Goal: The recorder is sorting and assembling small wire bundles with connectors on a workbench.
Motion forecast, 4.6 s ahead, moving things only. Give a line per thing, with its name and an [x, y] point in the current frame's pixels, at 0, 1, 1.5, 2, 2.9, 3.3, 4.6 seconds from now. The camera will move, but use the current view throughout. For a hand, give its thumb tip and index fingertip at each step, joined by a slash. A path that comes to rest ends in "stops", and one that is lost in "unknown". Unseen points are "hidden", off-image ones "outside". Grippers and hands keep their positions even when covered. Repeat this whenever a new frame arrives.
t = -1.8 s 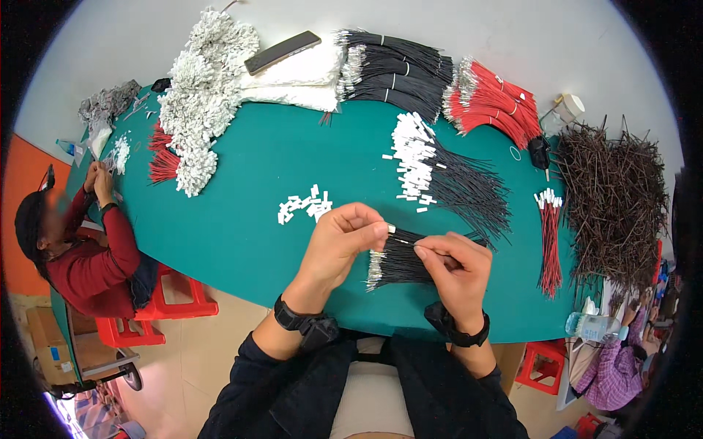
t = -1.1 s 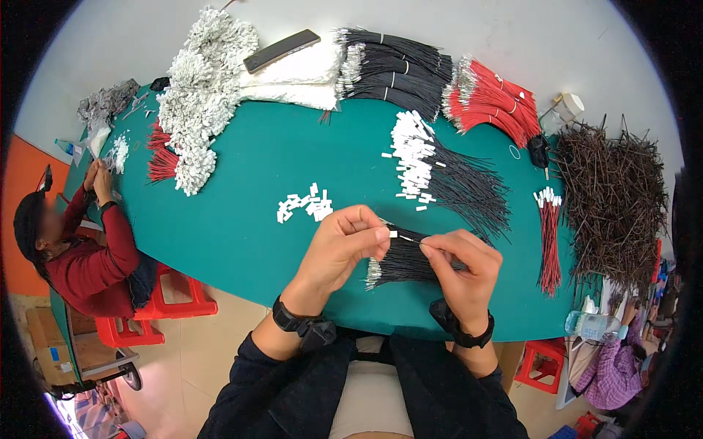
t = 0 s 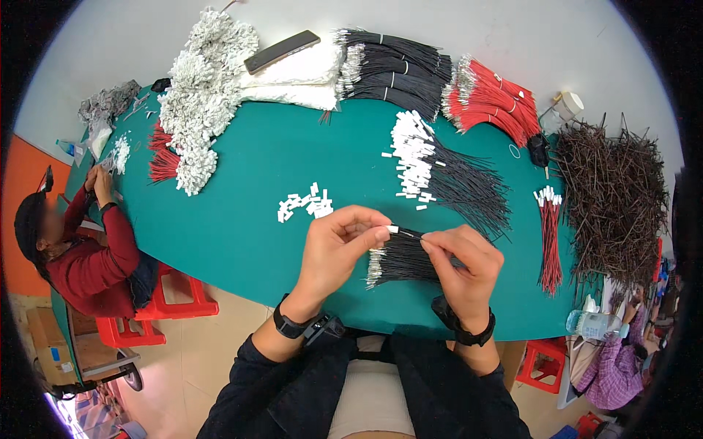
black wire with metal terminal: [421, 238] [411, 244] [407, 246] [406, 244] hidden hidden hidden
small white connector housing: hidden hidden hidden hidden hidden [336, 185] [386, 224]
black wire with metal terminal: hidden hidden hidden hidden hidden [409, 251] [414, 235]
left hand: [384, 231]/[385, 221] [385, 231]/[384, 231] [386, 242]/[389, 237] [390, 243]/[392, 236] [321, 197]/[322, 186] [337, 191]/[336, 181] [376, 218]/[382, 216]
right hand: [429, 241]/[430, 235] [416, 249]/[419, 242] [414, 252]/[415, 245] [412, 247]/[414, 240] [409, 256]/[413, 251] [412, 253]/[415, 250] [418, 240]/[421, 230]

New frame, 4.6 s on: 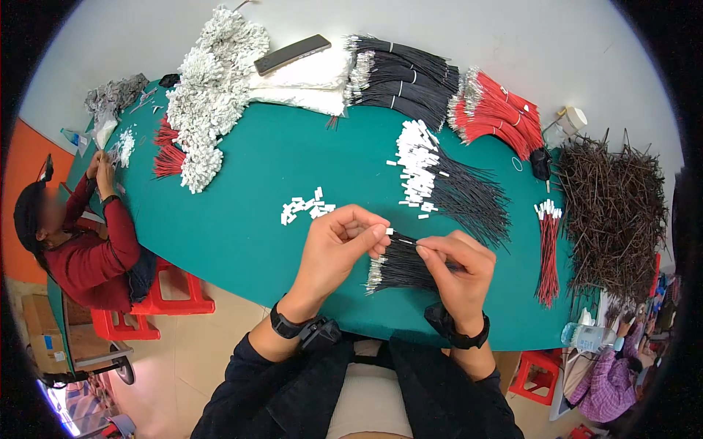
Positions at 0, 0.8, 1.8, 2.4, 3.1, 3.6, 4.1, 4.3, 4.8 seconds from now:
small white connector housing: [389, 232] [394, 240] [399, 248] hidden hidden hidden hidden hidden hidden
small white connector housing: hidden hidden hidden hidden [361, 202] [388, 230] stops
left hand: [380, 225]/[385, 224] [386, 237]/[391, 231] [392, 247]/[395, 240] [323, 199]/[324, 192] [363, 210]/[358, 199] [381, 224]/[379, 212] [380, 228]/[382, 221] [382, 231]/[383, 224] [385, 233]/[385, 227]
right hand: [420, 248]/[423, 239] [422, 249]/[425, 245] [412, 249]/[415, 246] [453, 195]/[459, 181] [405, 253]/[408, 253] [418, 250]/[421, 250] [424, 247]/[428, 242] stops

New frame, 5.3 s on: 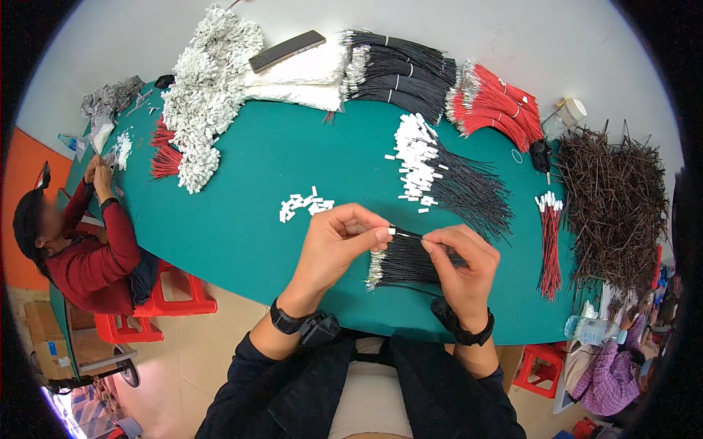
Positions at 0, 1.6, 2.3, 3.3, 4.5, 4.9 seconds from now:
black wire with metal terminal: [422, 237] [404, 243] hidden hidden hidden hidden
left hand: [384, 229]/[384, 223] [389, 239]/[387, 236] [325, 217]/[329, 205] [327, 210]/[327, 204] [330, 215]/[331, 197] [327, 209]/[328, 199]
right hand: [429, 241]/[431, 236] [412, 248]/[413, 240] [405, 262]/[410, 255] [413, 252]/[414, 247] stops

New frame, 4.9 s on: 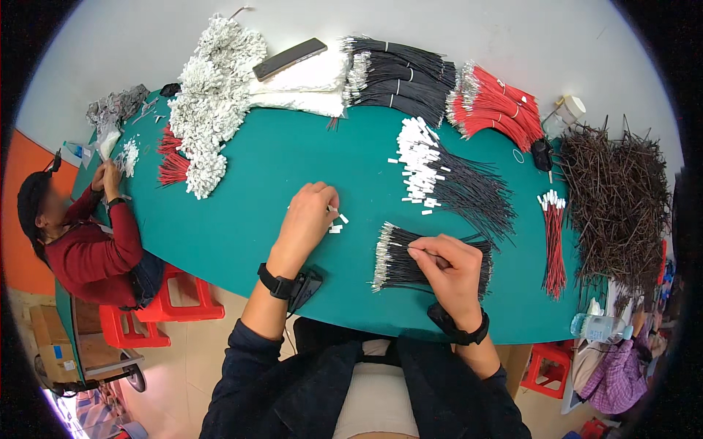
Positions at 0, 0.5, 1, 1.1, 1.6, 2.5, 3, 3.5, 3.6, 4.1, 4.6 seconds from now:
small white connector housing: [332, 209] [381, 228] [393, 233] [393, 233] [396, 235] [400, 243] [399, 237] hidden hidden hidden hidden
black wire with metal terminal: [409, 248] [415, 246] [423, 243] [422, 243] [419, 242] [410, 245] [411, 237] hidden hidden hidden hidden
small white connector housing: hidden hidden hidden hidden hidden hidden hidden hidden hidden [371, 221] [387, 238]
black wire with metal terminal: hidden hidden hidden hidden hidden hidden hidden hidden hidden [407, 263] [417, 253]
left hand: [333, 213]/[334, 203] [377, 229]/[378, 217] [387, 235]/[388, 225] [388, 235]/[389, 226] [389, 235]/[391, 227] [394, 244]/[392, 239] [390, 237]/[390, 231] [341, 223]/[336, 210] [344, 223]/[339, 211] [355, 216]/[381, 217] [372, 231]/[396, 233]
right hand: [413, 250]/[416, 244] [419, 249]/[423, 242] [430, 246]/[432, 243] [429, 246]/[430, 243] [424, 245]/[427, 242] [416, 247]/[419, 243] [423, 236]/[425, 232] [407, 280]/[410, 263] [404, 281]/[405, 264] [411, 265]/[413, 262] [421, 254]/[423, 251]

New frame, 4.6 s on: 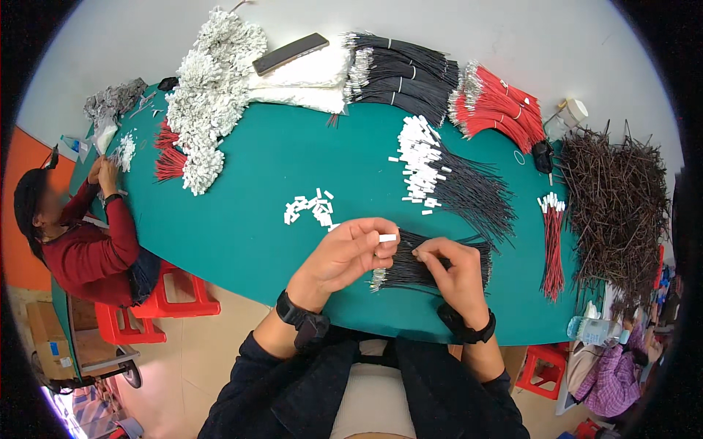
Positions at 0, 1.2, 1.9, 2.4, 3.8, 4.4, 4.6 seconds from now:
left hand: [372, 231]/[396, 233] [377, 238]/[399, 239] [379, 240]/[399, 244] [382, 241]/[401, 247] [327, 214]/[324, 207] [337, 223]/[336, 220] [338, 222]/[340, 219]
right hand: [421, 254]/[422, 251] [425, 255]/[429, 247] [420, 257]/[426, 250] [420, 260]/[425, 252] [417, 254]/[422, 243] [412, 265]/[417, 262] [417, 257]/[421, 251]

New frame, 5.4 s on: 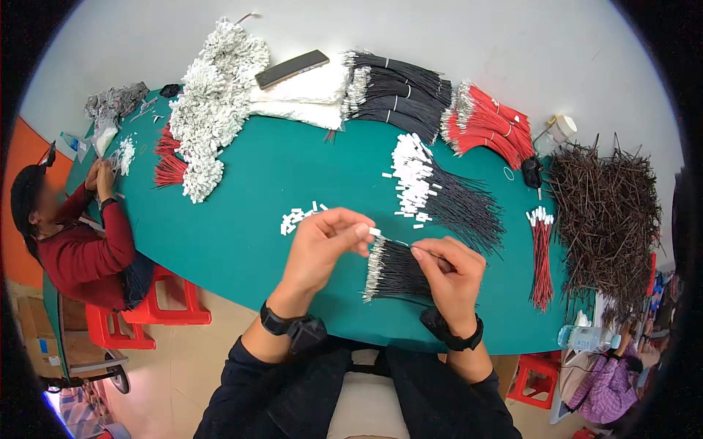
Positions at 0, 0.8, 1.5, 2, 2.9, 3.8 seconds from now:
small white connector housing: [375, 232] [388, 248] [387, 245] [387, 247] [388, 253] hidden
left hand: [363, 225]/[370, 224] [378, 242]/[381, 240] [381, 250]/[382, 239] [382, 253]/[383, 240] [382, 257]/[383, 249] [328, 234]/[330, 225]

